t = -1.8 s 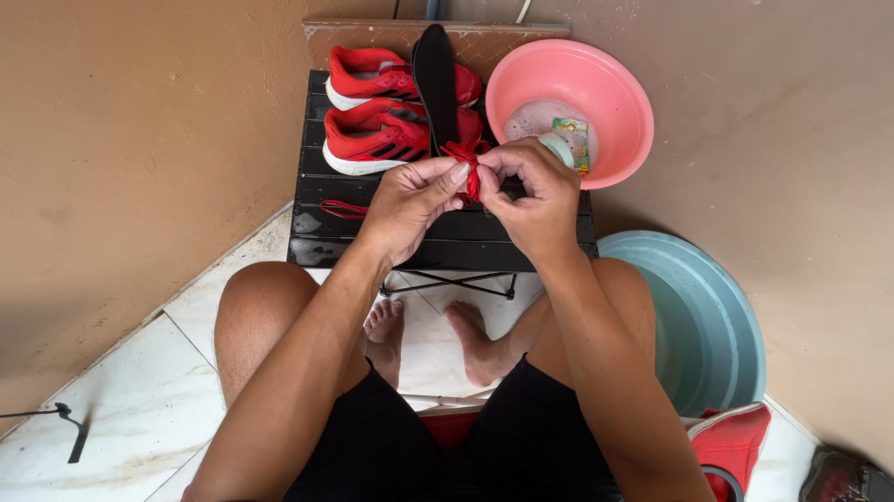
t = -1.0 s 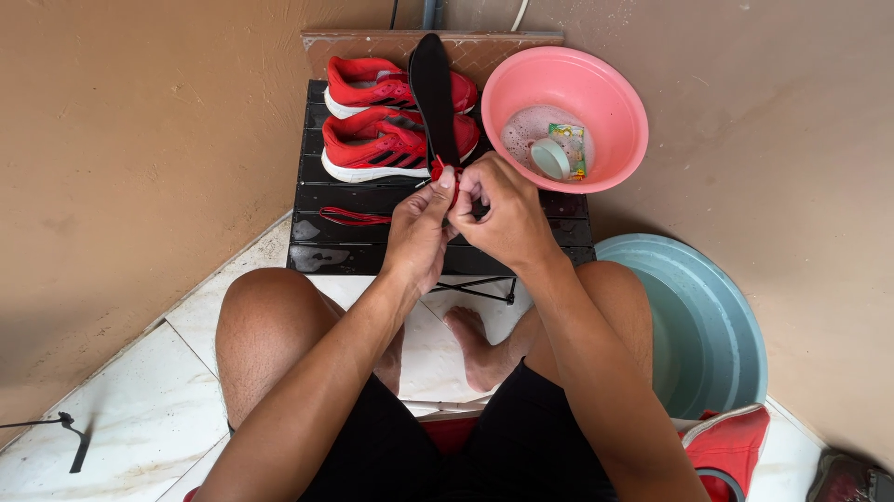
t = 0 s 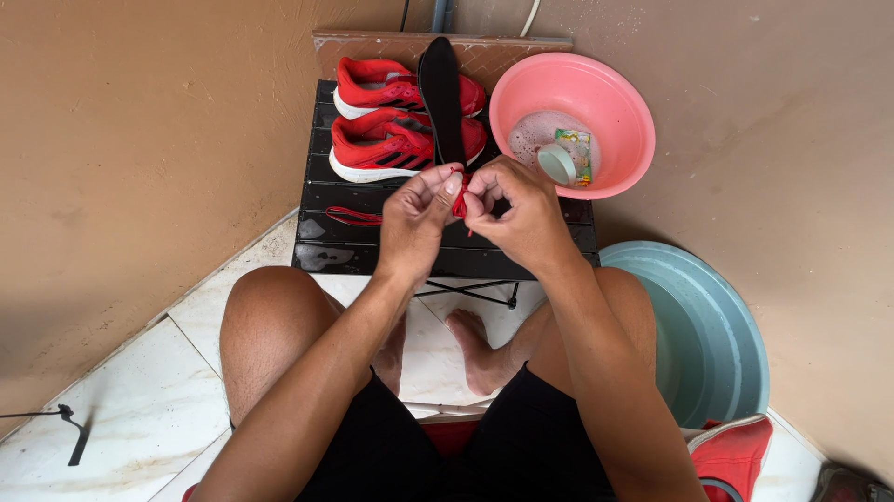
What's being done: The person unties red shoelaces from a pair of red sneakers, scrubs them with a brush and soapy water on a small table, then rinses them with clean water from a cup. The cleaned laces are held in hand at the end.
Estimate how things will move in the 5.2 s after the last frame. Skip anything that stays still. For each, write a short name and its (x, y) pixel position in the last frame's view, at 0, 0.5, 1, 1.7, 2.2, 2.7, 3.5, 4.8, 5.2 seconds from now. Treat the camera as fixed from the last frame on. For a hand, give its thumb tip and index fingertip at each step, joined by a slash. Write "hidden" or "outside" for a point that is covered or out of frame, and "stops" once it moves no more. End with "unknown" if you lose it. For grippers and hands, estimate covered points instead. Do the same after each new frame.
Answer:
red shoelace: (460, 197) (462, 187) (455, 160) (476, 182) (463, 182) (456, 190) (489, 195) (464, 225) (466, 230)
left hand: (457, 178)/(456, 162) (465, 186)/(456, 163) (442, 175)/(455, 152) (438, 176)/(460, 160) (440, 176)/(452, 162) (454, 177)/(460, 177) (509, 214)/(511, 181) (482, 167)/(471, 153) (476, 171)/(478, 143)
right hand: (468, 189)/(473, 191) (465, 196)/(473, 195) (502, 170)/(514, 164) (545, 153)/(553, 153) (548, 154)/(560, 115) (466, 183)/(465, 176) (525, 152)/(519, 149) (487, 162)/(478, 160) (496, 142)/(489, 144)

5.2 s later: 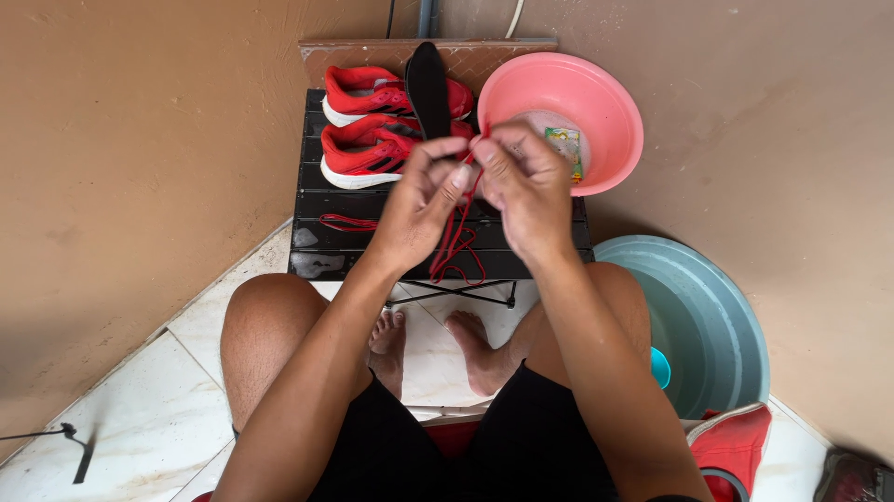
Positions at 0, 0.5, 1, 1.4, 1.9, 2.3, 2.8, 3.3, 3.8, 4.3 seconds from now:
red shoelace: (457, 230) (469, 178) (458, 229) (470, 243) (454, 233) (480, 211) (467, 224) (439, 189) (392, 194) (392, 201)
red shoelace: (351, 223) (351, 223) (351, 223) (351, 223) (351, 223) (351, 223) (351, 223) (362, 262) (336, 227) (349, 225)
left hand: (465, 172)/(465, 144) (445, 165)/(437, 210) (473, 146)/(498, 169) (485, 162)/(485, 202) (494, 150)/(479, 194) (492, 237)/(484, 204) (453, 159)/(475, 196) (445, 166)/(437, 195) (382, 184)/(388, 207) (398, 183)/(399, 199)
right hand: (482, 143)/(476, 144) (638, 64)/(628, 78) (487, 196)/(499, 175) (463, 210)/(453, 183) (481, 193)/(463, 152) (504, 166)/(483, 162) (461, 226)/(480, 140) (442, 142)/(400, 143) (421, 196)/(416, 187) (410, 202)/(408, 183)

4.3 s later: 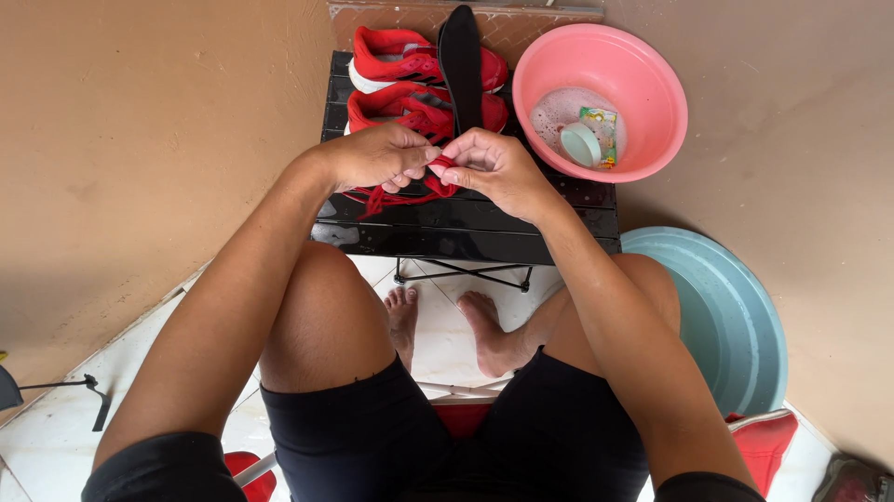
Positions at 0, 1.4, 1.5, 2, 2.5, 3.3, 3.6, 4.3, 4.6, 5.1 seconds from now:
red shoelace: (439, 174) (441, 208) (445, 208) (462, 208) stops
red shoelace: (391, 198) (440, 212) (445, 210) (461, 212) stops
pale green scrub brush: (581, 145) (581, 145) (581, 145) (573, 136) (412, 200) (534, 191) (468, 200) (507, 188) (501, 196) (522, 200)
left hand: (429, 155)/(429, 173) (402, 213)/(405, 208) (403, 214)/(406, 208) (403, 216)/(408, 199) (399, 216)/(394, 216) stops
right hand: (441, 177)/(440, 156) (496, 208)/(489, 203) (493, 215)/(490, 202) (572, 131)/(582, 122) (400, 192)/(421, 196) (521, 179)/(537, 189) (453, 196)/(469, 202) (495, 183)/(508, 191) (488, 189)/(499, 200) (513, 187)/(526, 202)

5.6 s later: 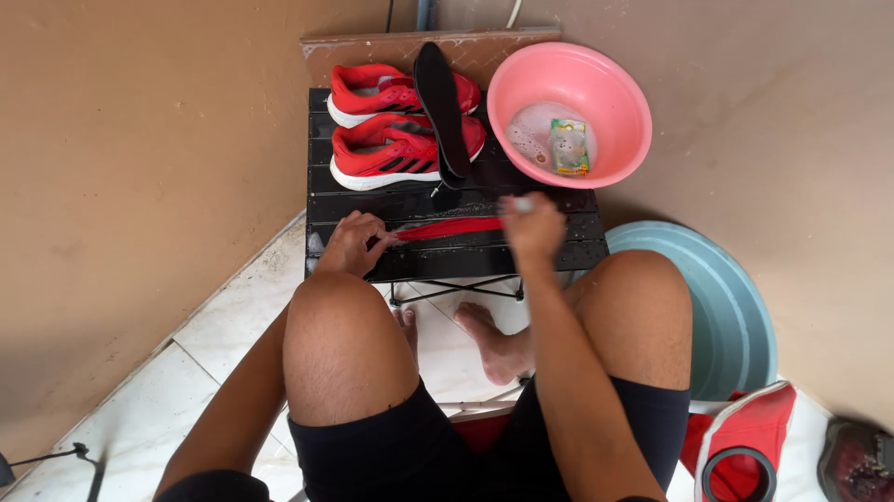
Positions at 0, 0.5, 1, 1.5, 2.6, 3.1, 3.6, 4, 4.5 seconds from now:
pale green scrub brush: (521, 206) (531, 202) (535, 135) (545, 145) (447, 220) (436, 221) (409, 225) (529, 197) (510, 190)
left hand: (395, 238)/(387, 244) (395, 236)/(388, 242) (394, 239)/(391, 239) (396, 241)/(390, 240) (393, 241)/(382, 243) (389, 243)/(381, 247) (391, 251)/(382, 254) (380, 245)/(374, 246) (369, 240)/(365, 242)
right hand: (508, 201)/(522, 210) (520, 196)/(532, 204) (525, 121)/(539, 123) (535, 138)/(548, 148) (432, 219)/(445, 226) (420, 220)/(434, 230) (398, 221)/(412, 233) (521, 189)/(530, 200) (496, 207)/(516, 179)

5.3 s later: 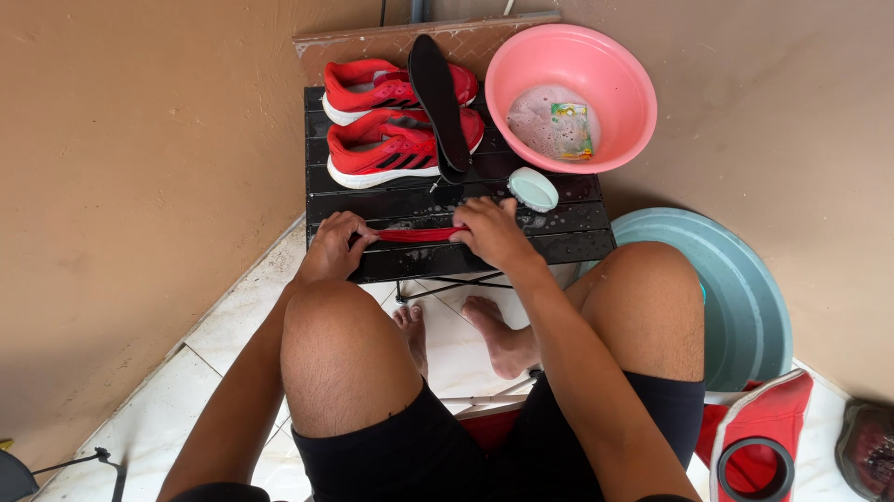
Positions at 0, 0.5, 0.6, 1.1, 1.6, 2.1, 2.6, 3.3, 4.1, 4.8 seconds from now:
red shoelace: (422, 234) (442, 228) stops
red shoelace: (422, 237) (442, 231) stops
pale green scrub brush: (532, 190) (525, 182) (526, 182) (446, 213) (500, 205) (497, 199) (489, 202) (414, 221) (536, 200) (423, 217)
right hand: (452, 237)/(459, 227) (528, 176)/(541, 167) (527, 184)/(539, 170) (430, 200)/(444, 197) (480, 196)/(498, 195) (473, 190)/(498, 190) (467, 196)/(494, 194) (395, 217)/(415, 206) (523, 190)/(546, 192) (401, 213)/(425, 207)

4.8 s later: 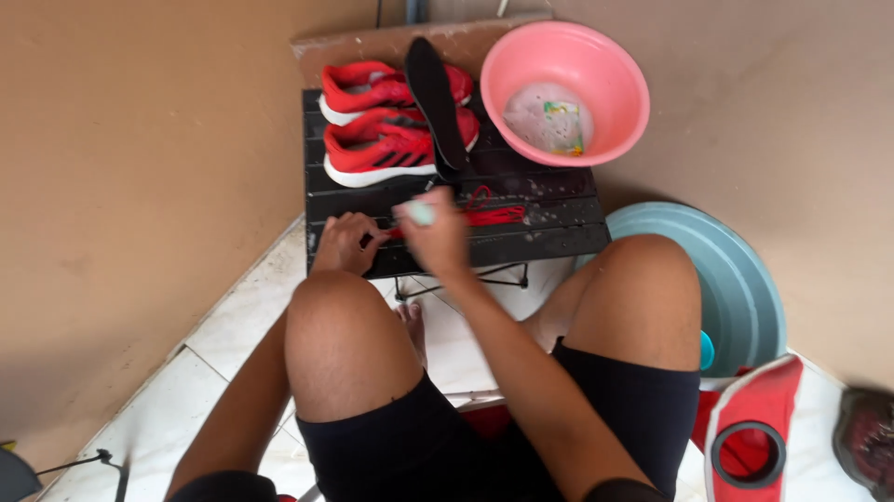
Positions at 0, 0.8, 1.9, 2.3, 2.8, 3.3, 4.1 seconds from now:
red shoelace: (471, 218) (471, 218) (471, 218) (471, 218) (450, 217) (397, 236) (426, 224)
red shoelace: (471, 220) (471, 220) (471, 220) (471, 220) (450, 220) (397, 238) (426, 227)
pale green scrub brush: (419, 213) (507, 202) (550, 201) (536, 197) (549, 211) stops
left hand: (386, 235)/(377, 238) (388, 237)/(381, 242) (389, 237)/(379, 242) (386, 237)/(379, 239) (372, 234)/(371, 234) (374, 220)/(360, 206) (435, 274)/(447, 239)
right hand: (397, 209)/(421, 204) (494, 198)/(517, 196) (588, 179)/(570, 195) (544, 185)/(553, 178) (394, 238)/(397, 233) (415, 237)/(418, 218) (397, 220)/(387, 222)

